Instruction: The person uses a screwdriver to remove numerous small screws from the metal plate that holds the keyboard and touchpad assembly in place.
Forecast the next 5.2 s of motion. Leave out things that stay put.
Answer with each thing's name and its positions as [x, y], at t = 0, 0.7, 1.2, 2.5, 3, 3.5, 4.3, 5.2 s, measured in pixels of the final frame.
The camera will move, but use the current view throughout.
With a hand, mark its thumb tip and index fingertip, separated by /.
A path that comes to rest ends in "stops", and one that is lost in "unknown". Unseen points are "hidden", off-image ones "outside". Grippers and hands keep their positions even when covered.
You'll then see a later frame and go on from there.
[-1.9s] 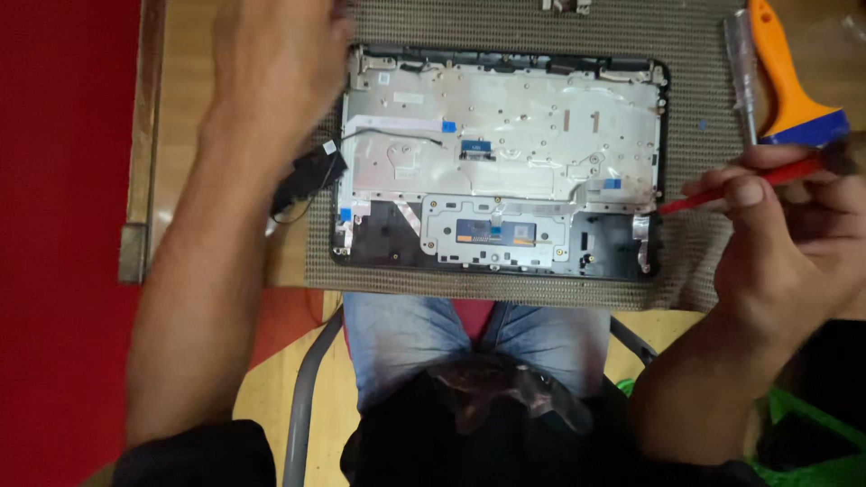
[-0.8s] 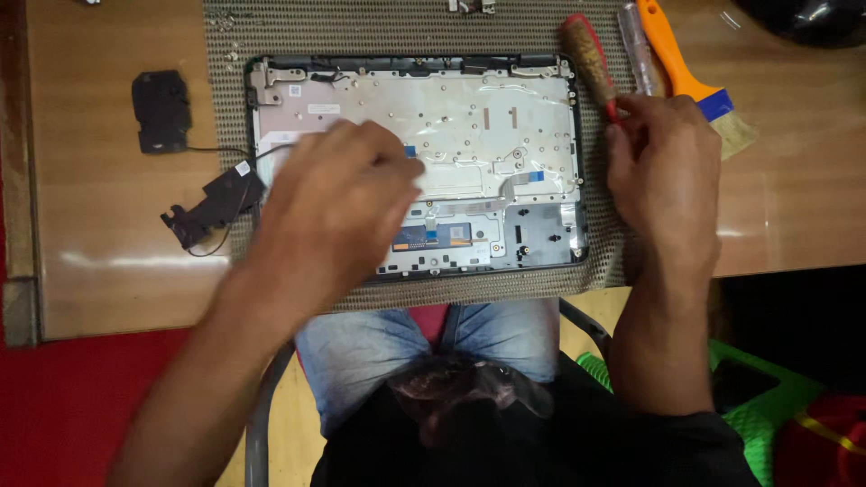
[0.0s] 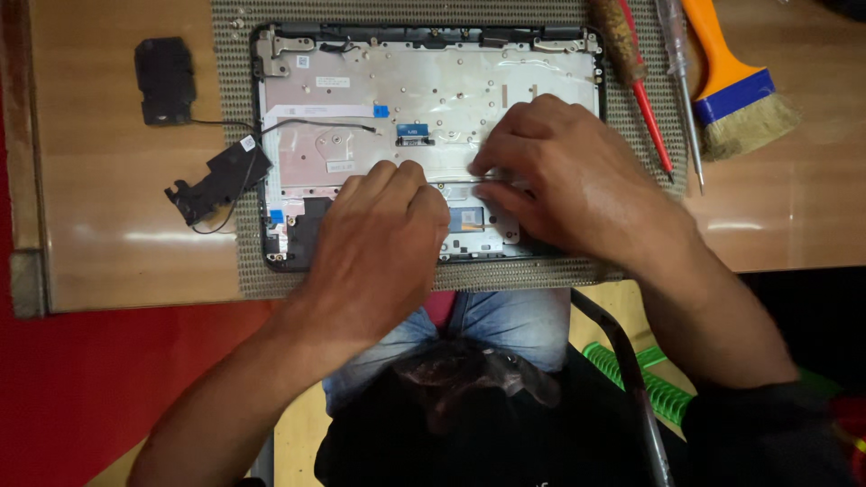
left hand: [420, 220]/[430, 230] [430, 224]/[429, 238] [439, 256]/[433, 232] [438, 254]/[432, 234] [440, 255]/[434, 233] [439, 255]/[422, 227] [438, 257]/[421, 231] [440, 264]/[423, 233]
right hand: [478, 192]/[476, 168] [468, 198]/[466, 181] [456, 214]/[438, 195] [441, 217]/[426, 207] [446, 213]/[432, 208] [456, 210]/[448, 209] [429, 210]/[435, 211] [429, 183]/[438, 192]

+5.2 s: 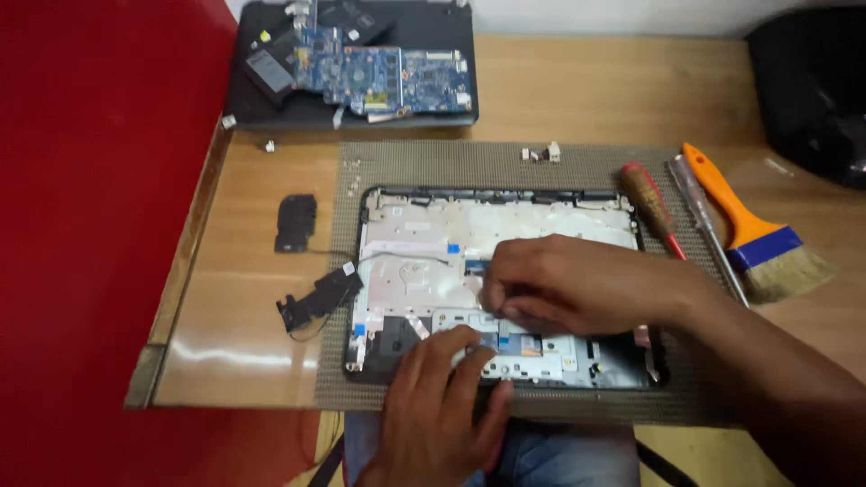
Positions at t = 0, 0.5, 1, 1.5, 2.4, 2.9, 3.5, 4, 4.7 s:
red screwdriver with brown grip: [664, 230] [664, 230] [664, 230] [664, 230] [664, 230] [664, 230] [664, 230] [676, 231] [542, 294]
small piece of blue tape: [503, 341] [503, 341] [503, 341] [525, 308] [527, 297] hidden hidden hidden hidden
left hand: [506, 382]/[490, 352] [504, 382]/[490, 354] [493, 380]/[497, 346] [481, 369]/[482, 345] [436, 343]/[469, 324] [461, 361]/[478, 360] [443, 350]/[483, 348] [444, 348]/[473, 345] [528, 353]/[525, 358]
right hand: [499, 308]/[503, 317] [502, 319]/[503, 328] [526, 341]/[499, 325] [519, 324]/[504, 321] [528, 306]/[508, 300] [524, 309]/[509, 301] [650, 162]/[650, 160] [642, 195]/[657, 195] [549, 294]/[561, 230]

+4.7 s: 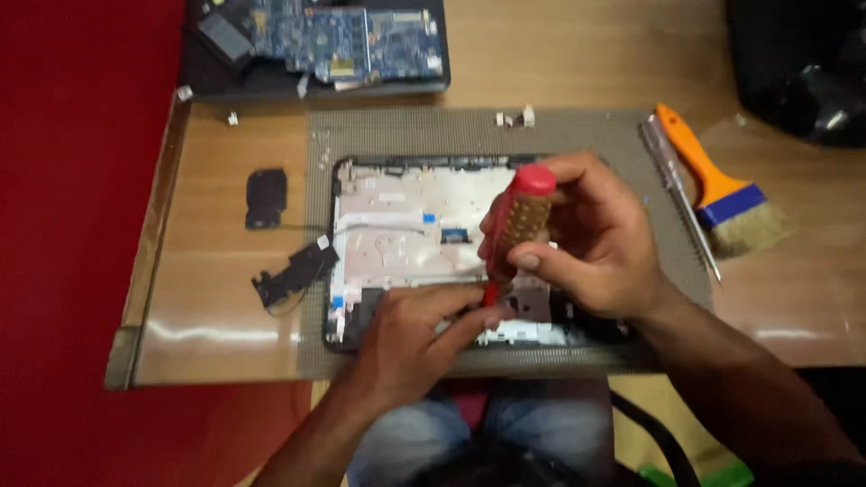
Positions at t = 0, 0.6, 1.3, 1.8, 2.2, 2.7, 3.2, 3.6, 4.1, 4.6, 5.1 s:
red screwdriver with brown grip: [507, 257] [512, 272] [510, 289] [506, 313] [496, 300] [493, 319] [489, 347] [527, 347] [491, 329] [512, 320] [511, 316]
left hand: [499, 315]/[497, 321] [495, 328]/[503, 323] [481, 328]/[500, 328] [477, 337]/[509, 311] [475, 343]/[475, 341] [490, 345]/[508, 340] [489, 340]/[456, 349] [507, 347]/[518, 330] [508, 339]/[479, 331] [513, 343]/[493, 330] [500, 345]/[486, 331]
right hand: [515, 257]/[527, 194] [497, 307]/[529, 224] [466, 331]/[508, 246] [464, 329]/[501, 273] [480, 414]/[459, 316] [546, 357]/[496, 336] [445, 349]/[453, 273] [491, 393]/[481, 300] [459, 376]/[468, 260] [506, 341]/[550, 221] [501, 367]/[489, 301]

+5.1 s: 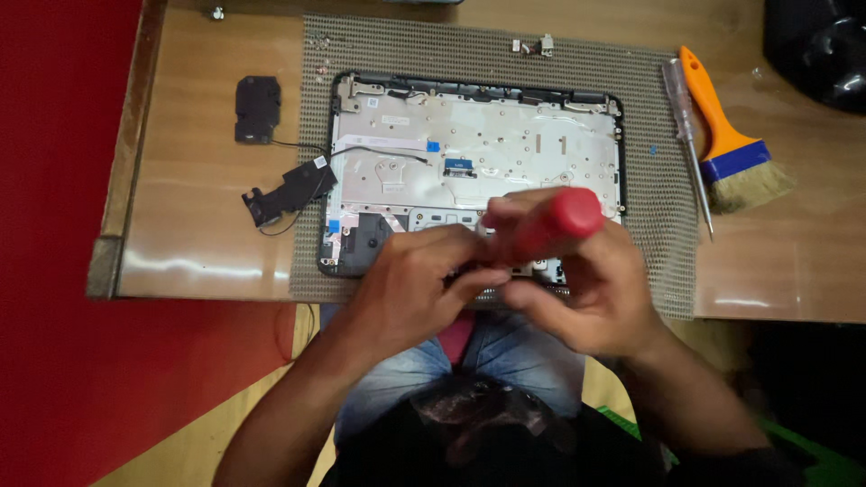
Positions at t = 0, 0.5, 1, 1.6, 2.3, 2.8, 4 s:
red screwdriver with brown grip: [530, 238] [537, 214] [545, 210] [658, 188] [690, 109] [692, 113] [687, 120]
left hand: [504, 276]/[489, 264] [466, 267]/[479, 248] [475, 278]/[479, 252] [477, 260]/[481, 243] [481, 36]/[501, 20] [530, 50]/[538, 45] [506, 73]/[523, 51]
right hand: [508, 294]/[501, 229] [506, 246]/[517, 194] [506, 245]/[523, 193] [600, 208]/[628, 171] [685, 130]/[698, 102] [687, 132]/[708, 99] [681, 134]/[709, 101]

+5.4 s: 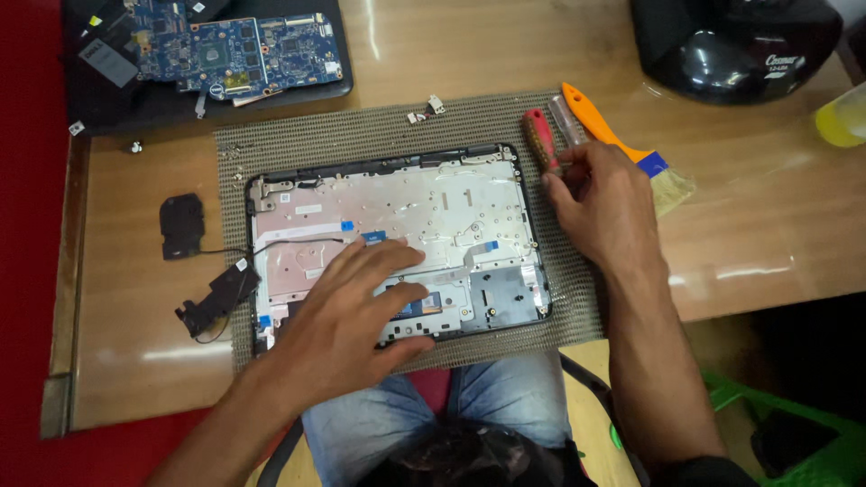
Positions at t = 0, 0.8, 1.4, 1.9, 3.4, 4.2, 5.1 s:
red screwdriver with brown grip: [552, 165] [551, 176] [551, 176] [575, 140] [476, 222] [435, 277] [421, 251]
grey touchpad ribbon cable with blue ends: [467, 261] [467, 261] [439, 268] hidden hidden hidden hidden
left hand: [430, 351]/[424, 298] [399, 301]/[406, 281] [443, 298]/[439, 278] [407, 270]/[421, 258] [453, 268]/[460, 268] [458, 267]/[468, 274] [462, 268]/[455, 264]
right hand: [548, 181]/[563, 166] [478, 264]/[476, 241] [600, 142]/[596, 128] [570, 147]/[585, 117] [495, 230]/[477, 174] [480, 212]/[458, 178] [458, 167]/[436, 124]

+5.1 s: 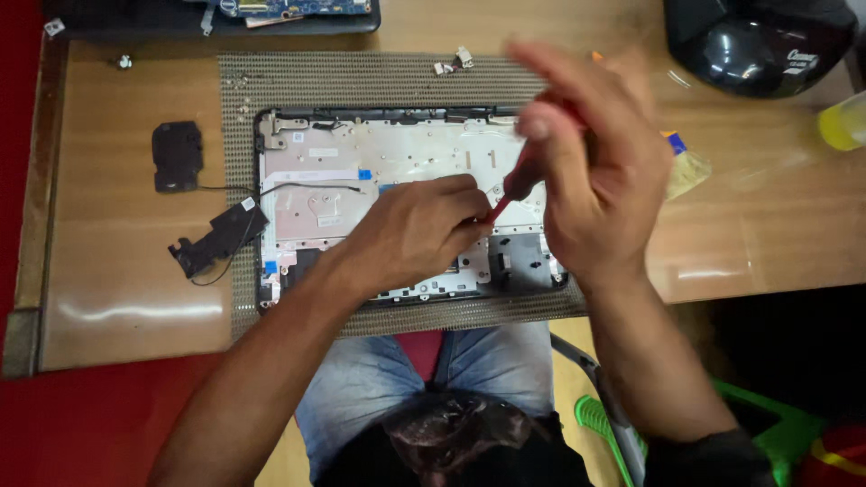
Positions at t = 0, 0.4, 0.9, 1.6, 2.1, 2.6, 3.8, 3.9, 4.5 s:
red screwdriver with brown grip: [528, 169] [532, 172] [542, 164] [528, 173] [568, 177] [624, 170] [688, 160] [700, 164] [620, 183]
left hand: [487, 227]/[476, 224] [502, 225]/[508, 203] [531, 211]/[509, 196] [524, 203]/[485, 197] [492, 247]/[482, 190] [490, 237]/[502, 197] [191, 126]/[229, 97] [203, 110]/[229, 96] [346, 142]/[348, 113]
right hand: [537, 99]/[518, 48] [535, 199]/[513, 105] [554, 126]/[571, 60] [503, 188]/[548, 127] [565, 185]/[573, 118] [631, 173]/[655, 112] [719, 156]/[745, 109] [728, 148]/[749, 118] [608, 168]/[624, 131]

